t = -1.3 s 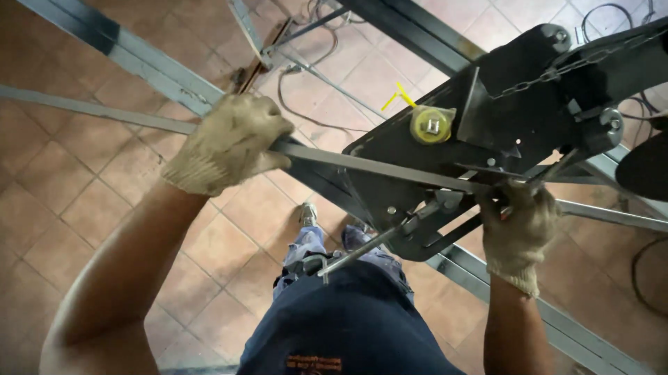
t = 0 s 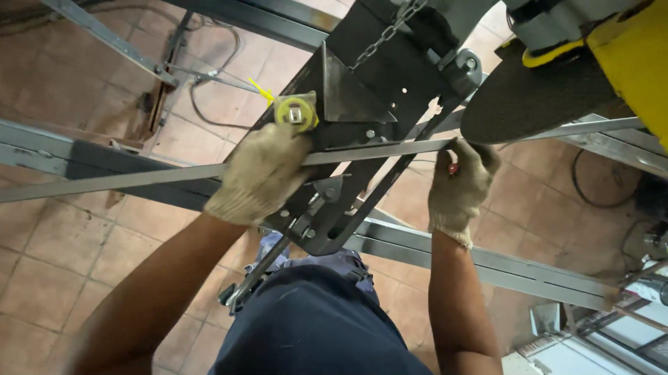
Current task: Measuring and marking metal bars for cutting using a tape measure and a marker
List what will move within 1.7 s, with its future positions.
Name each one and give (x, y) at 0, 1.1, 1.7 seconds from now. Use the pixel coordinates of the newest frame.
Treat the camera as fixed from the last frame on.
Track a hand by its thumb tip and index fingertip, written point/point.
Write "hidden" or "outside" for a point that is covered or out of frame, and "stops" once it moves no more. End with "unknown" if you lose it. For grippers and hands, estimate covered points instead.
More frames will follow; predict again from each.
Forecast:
long thin gray metal bar: (324, 157) (344, 154) (360, 150)
red marker: (453, 167) (533, 186) hidden
left hand: (307, 170)/(302, 157) (334, 155)/(327, 151) (346, 168)/(339, 147)
right hand: (447, 151)/(454, 139) (521, 163)/(513, 153) outside

